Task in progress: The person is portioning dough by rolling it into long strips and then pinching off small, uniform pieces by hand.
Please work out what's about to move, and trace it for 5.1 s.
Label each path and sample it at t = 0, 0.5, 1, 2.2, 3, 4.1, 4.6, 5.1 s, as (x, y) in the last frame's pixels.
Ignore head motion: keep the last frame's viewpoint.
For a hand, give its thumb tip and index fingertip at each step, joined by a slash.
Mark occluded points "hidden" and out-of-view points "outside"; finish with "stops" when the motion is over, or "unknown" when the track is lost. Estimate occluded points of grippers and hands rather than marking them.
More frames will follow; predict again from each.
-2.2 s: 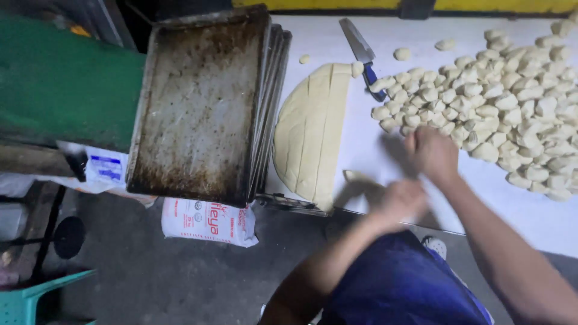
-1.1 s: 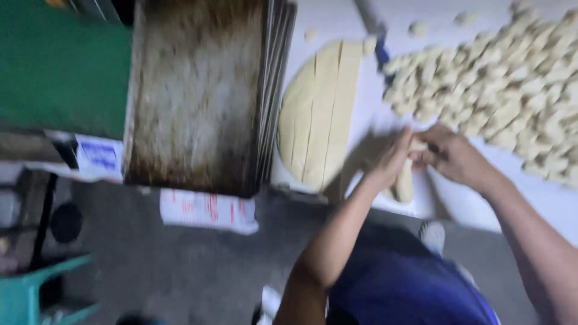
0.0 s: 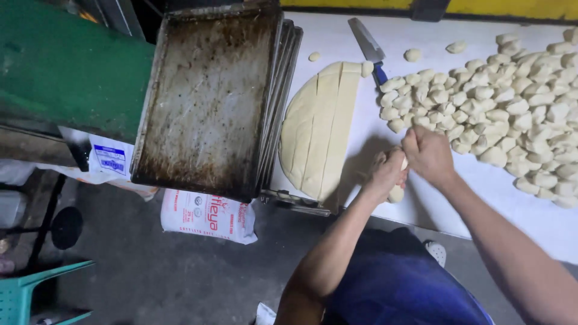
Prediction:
short dough rope: (397, 182) (393, 177) (395, 184) (410, 177) (407, 172) (403, 169) (410, 174) (420, 151)
left hand: (406, 161)/(404, 172) (393, 140)/(404, 166) (414, 153)/(422, 146) (419, 139)/(422, 159) (415, 137)/(418, 155) (403, 136)/(412, 148) (441, 171)/(432, 169) (413, 144)/(418, 166)
right hand: (410, 129)/(416, 144) (401, 161)/(401, 147) (431, 142)/(432, 113) (424, 133)/(421, 140) (423, 125)/(424, 137) (413, 168)/(413, 138) (438, 111)/(443, 129) (424, 158)/(420, 146)

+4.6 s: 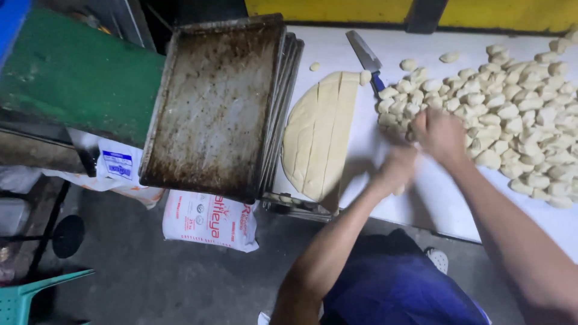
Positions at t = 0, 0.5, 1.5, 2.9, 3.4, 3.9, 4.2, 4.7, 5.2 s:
blue-handled knife: (369, 61) (369, 61) (369, 61) (369, 61) (369, 61) (369, 61) (364, 64) (413, 37) (502, 128)
short dough rope: (401, 173) (410, 151) (416, 144) (405, 154) hidden hidden hidden hidden hidden
left hand: (429, 170)/(421, 168) (403, 144)/(409, 166) (418, 159)/(420, 149) (401, 133)/(426, 142) (344, 171)/(346, 174) (339, 188)/(330, 178) (319, 184)/(317, 175) (341, 166)/(342, 160) (435, 97)/(429, 72)
right hand: (426, 114)/(432, 132) (412, 157)/(409, 146) (430, 123)/(435, 140) (405, 162)/(402, 148) (440, 156)/(439, 143) (384, 116)/(381, 116) (372, 82)/(366, 69) (407, 51)/(426, 24) (488, 140)/(501, 130)

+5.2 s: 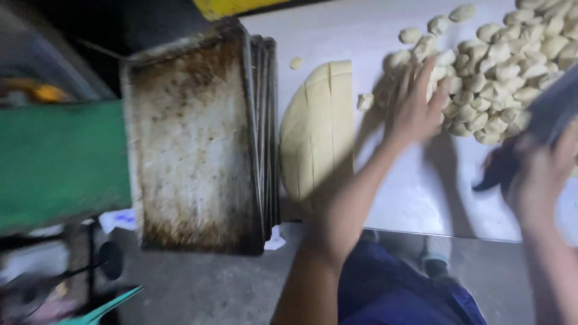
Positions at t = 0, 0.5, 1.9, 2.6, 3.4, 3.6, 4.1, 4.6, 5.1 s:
blue-handled knife: (535, 128) (474, 157) (350, 134) (321, 260) (320, 120) (317, 154) (298, 253) (283, 155) (292, 183)
left hand: (439, 87)/(426, 56) (357, 210)/(340, 185) (316, 218)/(320, 210) (312, 216)/(309, 212) (309, 217)/(313, 206) (305, 214)/(308, 201) (292, 218)/(295, 203) (278, 219)/(284, 204) (284, 250)/(287, 249)
right hand: (515, 137)/(532, 119) (467, 186)/(474, 188) (354, 153)/(351, 116) (328, 292)/(335, 247) (326, 135)/(320, 105) (326, 169)/(319, 127) (307, 285)/(311, 236) (300, 181)/(293, 131) (305, 187)/(294, 144)

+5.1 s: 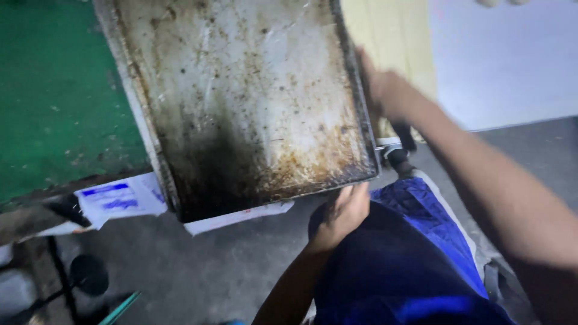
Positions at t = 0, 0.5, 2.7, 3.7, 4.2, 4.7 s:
blue-handled knife: (379, 95) (435, 147) (275, 51) stops
long dough strip: (419, 54) (419, 54) outside outside outside outside
left hand: (362, 192)/(365, 190) (368, 200)/(378, 192) (563, 113)/(556, 106) (550, 39)/(503, 61) (511, 25)/outside (506, 34)/(480, 10)
right hand: (380, 105)/(359, 48) (451, 183)/(441, 148) (541, 129)/(515, 97) (543, 58)/(538, 43) (501, 53)/(494, 30) (508, 57)/(496, 39)

